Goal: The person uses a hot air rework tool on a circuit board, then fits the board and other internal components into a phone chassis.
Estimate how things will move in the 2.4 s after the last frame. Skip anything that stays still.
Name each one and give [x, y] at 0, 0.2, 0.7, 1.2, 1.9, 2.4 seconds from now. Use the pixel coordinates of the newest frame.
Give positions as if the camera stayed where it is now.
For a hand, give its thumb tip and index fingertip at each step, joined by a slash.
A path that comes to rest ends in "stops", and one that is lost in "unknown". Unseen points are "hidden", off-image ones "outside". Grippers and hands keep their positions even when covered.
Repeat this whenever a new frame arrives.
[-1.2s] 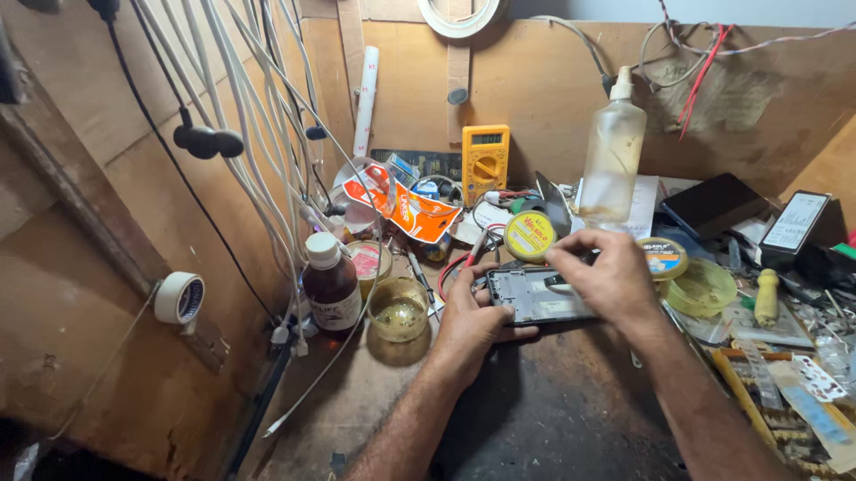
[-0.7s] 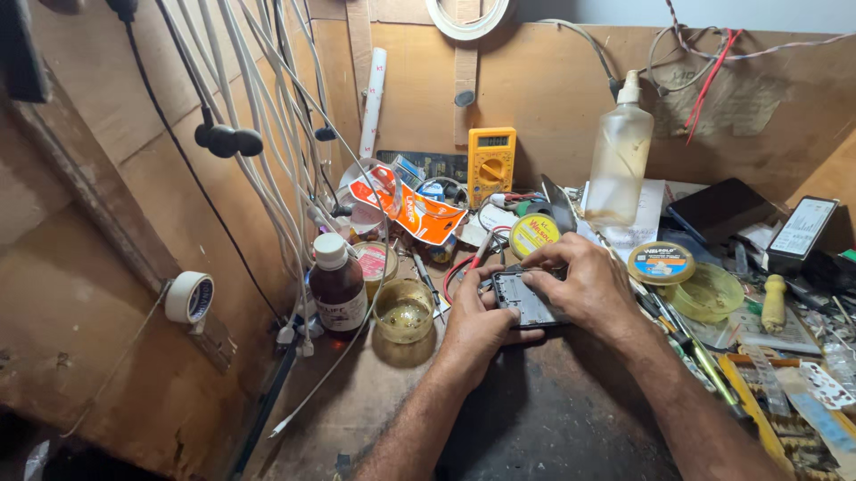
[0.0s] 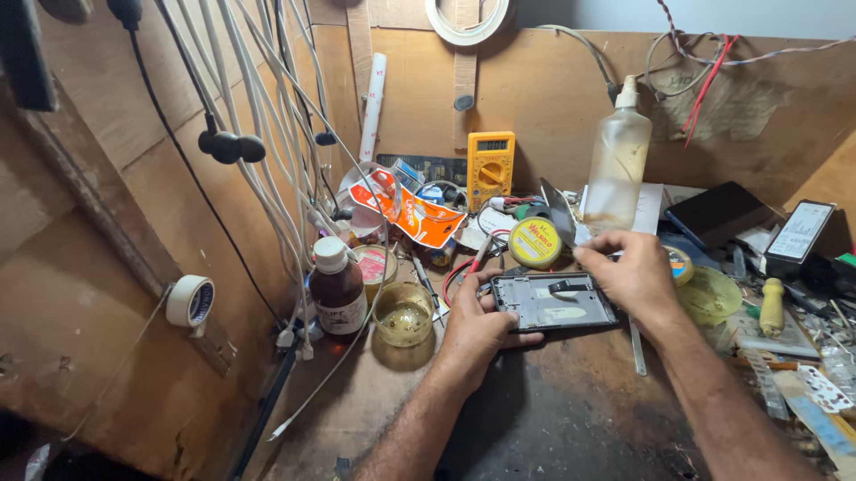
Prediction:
phone circuit board: hidden hidden [653, 293] [578, 312] [571, 301] [564, 288]
right hand: [581, 254]/[586, 251] [590, 254]/[594, 253] [640, 244]/[622, 265] [579, 313]/[584, 273] [588, 294]/[584, 287] [592, 299]/[587, 282]

